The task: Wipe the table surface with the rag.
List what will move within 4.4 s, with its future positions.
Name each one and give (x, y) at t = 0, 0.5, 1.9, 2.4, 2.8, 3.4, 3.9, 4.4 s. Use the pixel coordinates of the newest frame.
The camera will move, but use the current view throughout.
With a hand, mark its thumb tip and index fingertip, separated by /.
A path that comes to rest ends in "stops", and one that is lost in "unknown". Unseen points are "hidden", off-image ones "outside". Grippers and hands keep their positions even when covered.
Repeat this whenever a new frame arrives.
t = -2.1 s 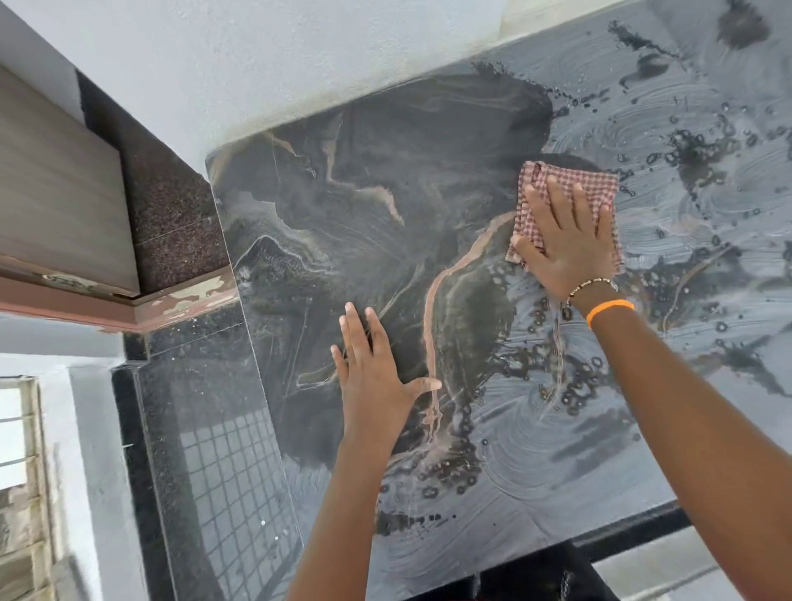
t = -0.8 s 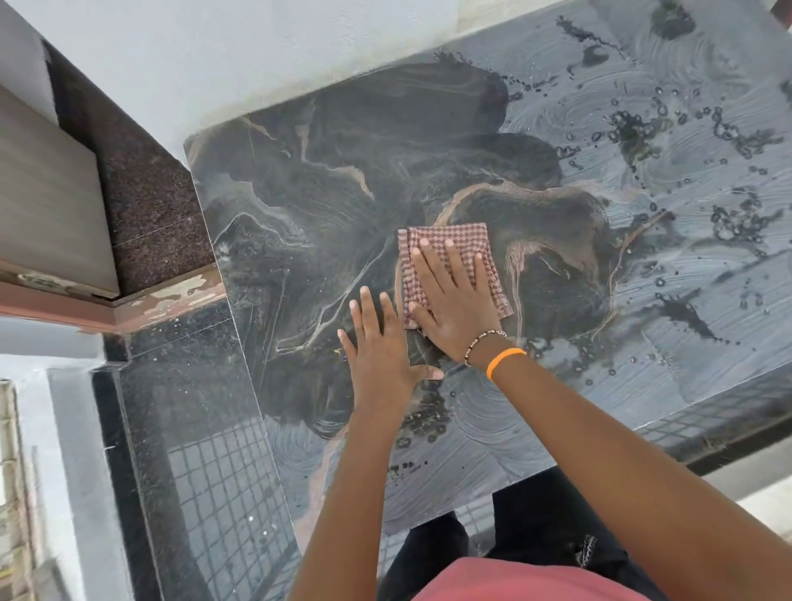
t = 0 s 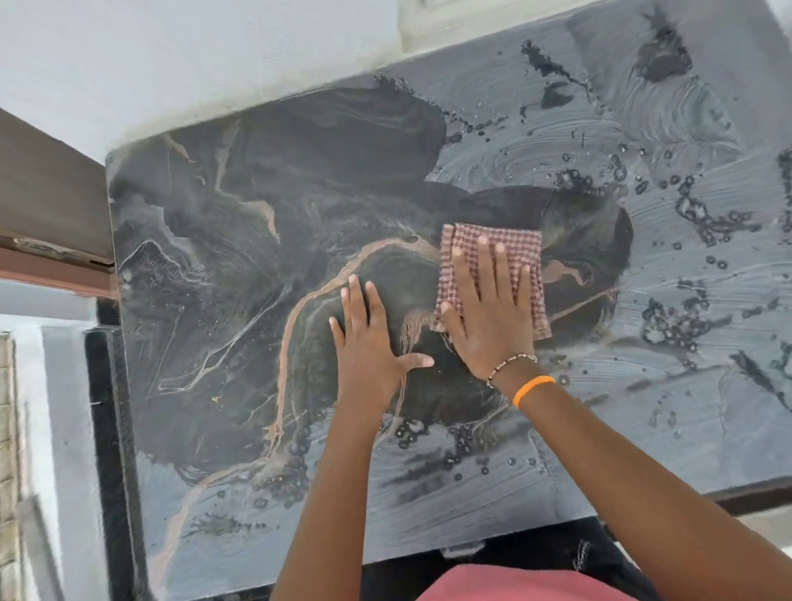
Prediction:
red checkered rag: (491, 280) (540, 140) (567, 110) (500, 73) (654, 93) (570, 176) (595, 243) (637, 267)
left hand: (436, 353)/(366, 278) (449, 292)/(375, 235) (484, 266)/(405, 213) (521, 276)/(448, 206) (525, 287)/(457, 212) (561, 341)/(473, 258) (564, 365)/(460, 274) (608, 399)/(536, 314)
right hand: (449, 305)/(462, 253) (506, 164)/(514, 110) (520, 126)/(542, 74) (466, 101)/(463, 51) (604, 105)/(632, 57) (545, 211)/(540, 157) (547, 266)/(563, 210) (612, 300)/(605, 248)

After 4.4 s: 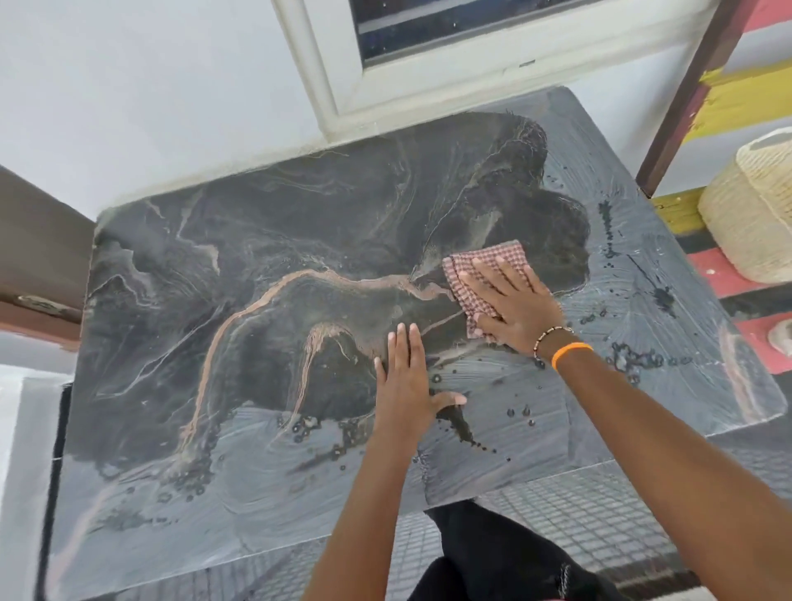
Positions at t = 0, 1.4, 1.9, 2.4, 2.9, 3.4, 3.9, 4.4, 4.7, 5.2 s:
red checkered rag: (494, 286) (612, 281) (608, 184) (537, 196) (597, 153) (476, 140) (569, 115) (637, 218) (604, 277) (450, 320)
left hand: (467, 391)/(409, 322) (565, 330)/(503, 268) (573, 276)/(507, 227) (566, 272)/(503, 225) (549, 245)/(493, 196) (545, 247)/(490, 197) (547, 245)/(492, 195) (550, 241)/(494, 197) (552, 319)/(484, 267) (508, 431)/(429, 369)
right hand: (479, 314)/(468, 273) (574, 300)/(579, 261) (579, 206)/(580, 168) (518, 220)/(509, 186) (584, 165)/(596, 131) (451, 158)/(450, 124) (546, 128)/(557, 96) (608, 236)/(622, 197) (564, 298)/(575, 251) (439, 364)/(419, 319)

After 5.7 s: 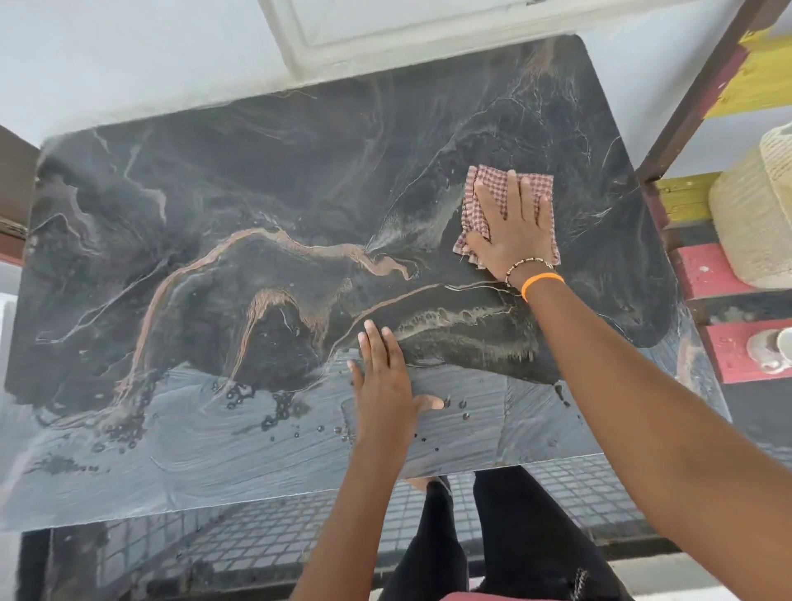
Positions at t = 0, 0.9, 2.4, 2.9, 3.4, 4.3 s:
red checkered rag: (509, 217) (410, 292) (177, 361) (180, 287) (29, 356) (26, 404)
left hand: (443, 391)/(380, 323) (375, 387)/(279, 352) (184, 429)/(98, 400) (68, 446)/outside (30, 507)/outside (47, 520)/outside
right hand: (471, 233)/(483, 185) (403, 326)/(373, 286) (173, 399)/(139, 362) (155, 312)/(154, 264) (9, 397)/outside outside

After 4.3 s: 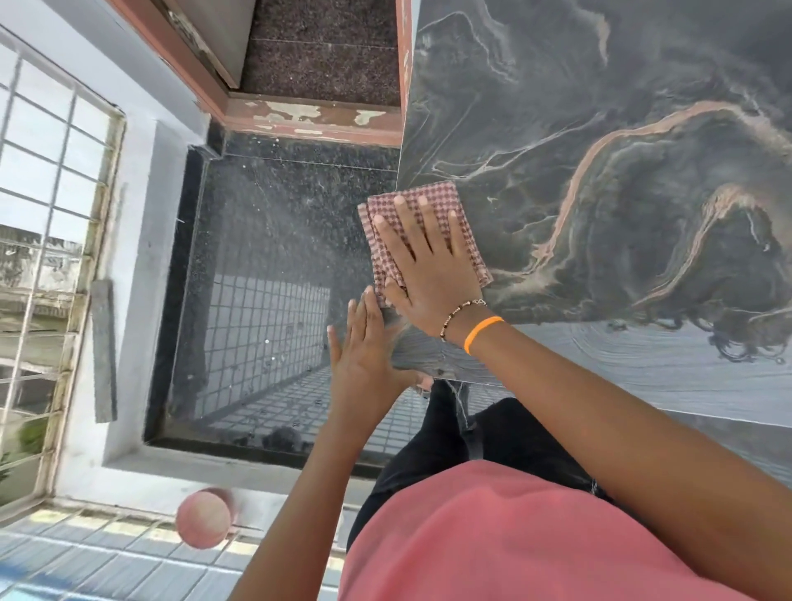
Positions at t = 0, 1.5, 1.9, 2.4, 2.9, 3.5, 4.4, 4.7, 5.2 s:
red checkered rag: (422, 243) (452, 365) (703, 383) (595, 364) outside (707, 375) outside outside outside
left hand: (433, 372)/(375, 288) (371, 426)/(347, 372) (529, 405)/(538, 356) (518, 390)/(531, 373) (626, 404)/(645, 340) (614, 391)/(637, 343) outside outside outside
right hand: (389, 280)/(387, 222) (447, 410)/(412, 366) (677, 406)/(679, 344) (554, 382)/(569, 332) (763, 354)/(786, 306) (662, 382)/(685, 334) outside outside outside

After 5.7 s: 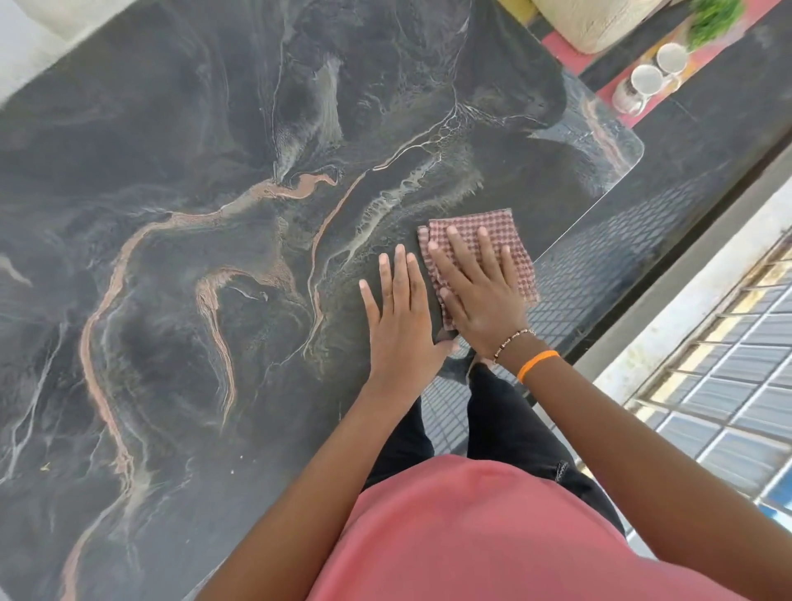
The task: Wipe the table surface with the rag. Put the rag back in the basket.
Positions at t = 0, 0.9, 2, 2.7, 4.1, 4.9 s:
red checkered rag: (478, 264) (576, 97) (489, 239) (611, 127) (680, 2) outside
left hand: (455, 339)/(407, 253) (536, 262)/(487, 185) (495, 311)/(429, 240) (560, 252)/(512, 179) (657, 3)/outside outside
right hand: (445, 288)/(435, 246) (549, 111)/(541, 70) (477, 290)/(445, 260) (577, 141)/(578, 98) (699, 15)/outside outside

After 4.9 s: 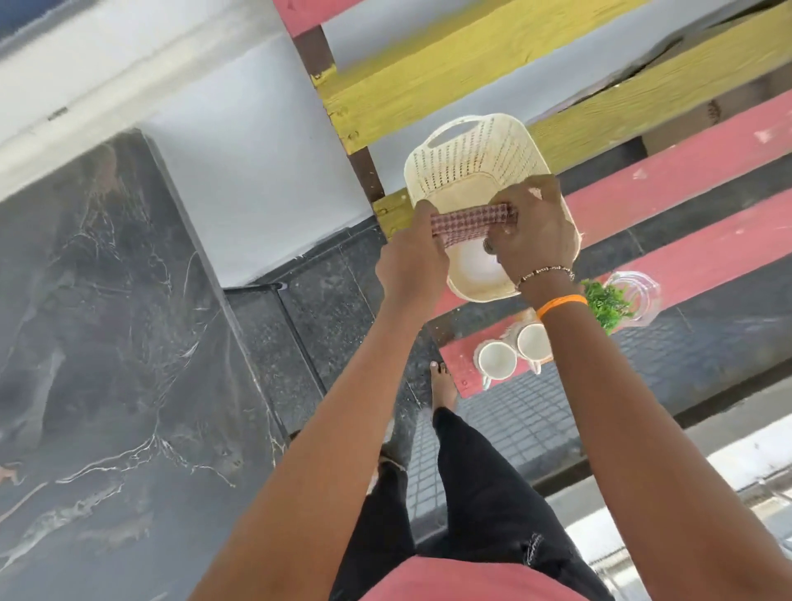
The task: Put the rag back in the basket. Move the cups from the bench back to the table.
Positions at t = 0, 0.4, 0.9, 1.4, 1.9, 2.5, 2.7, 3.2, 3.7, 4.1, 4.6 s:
red checkered rag: (471, 223) (476, 176) (465, 198) (463, 215) (463, 215) (463, 215) (463, 215) (463, 215) hidden hidden hidden
white ceramic cup: (495, 361) (495, 361) (495, 361) (495, 361) (495, 361) (492, 363) (458, 371) (190, 485) outside outside outside
white ceramic cup: (532, 341) (532, 341) (532, 341) (532, 341) (532, 341) (526, 345) (503, 358) (284, 427) outside outside outside
left hand: (430, 238)/(432, 210) (453, 208)/(456, 181) (456, 218)/(466, 210) (453, 239)/(468, 222) (481, 378)/(479, 377) (477, 376)/(488, 385) (446, 391)/(458, 405) (192, 533)/(204, 567) outside outside outside
right hand: (502, 227)/(495, 208) (514, 173)/(500, 164) (501, 206)/(484, 196) (522, 230)/(505, 216) (554, 360)/(546, 349) (530, 365)/(522, 373) (503, 380)/(495, 392) (283, 483)/(268, 511) outside outside outside

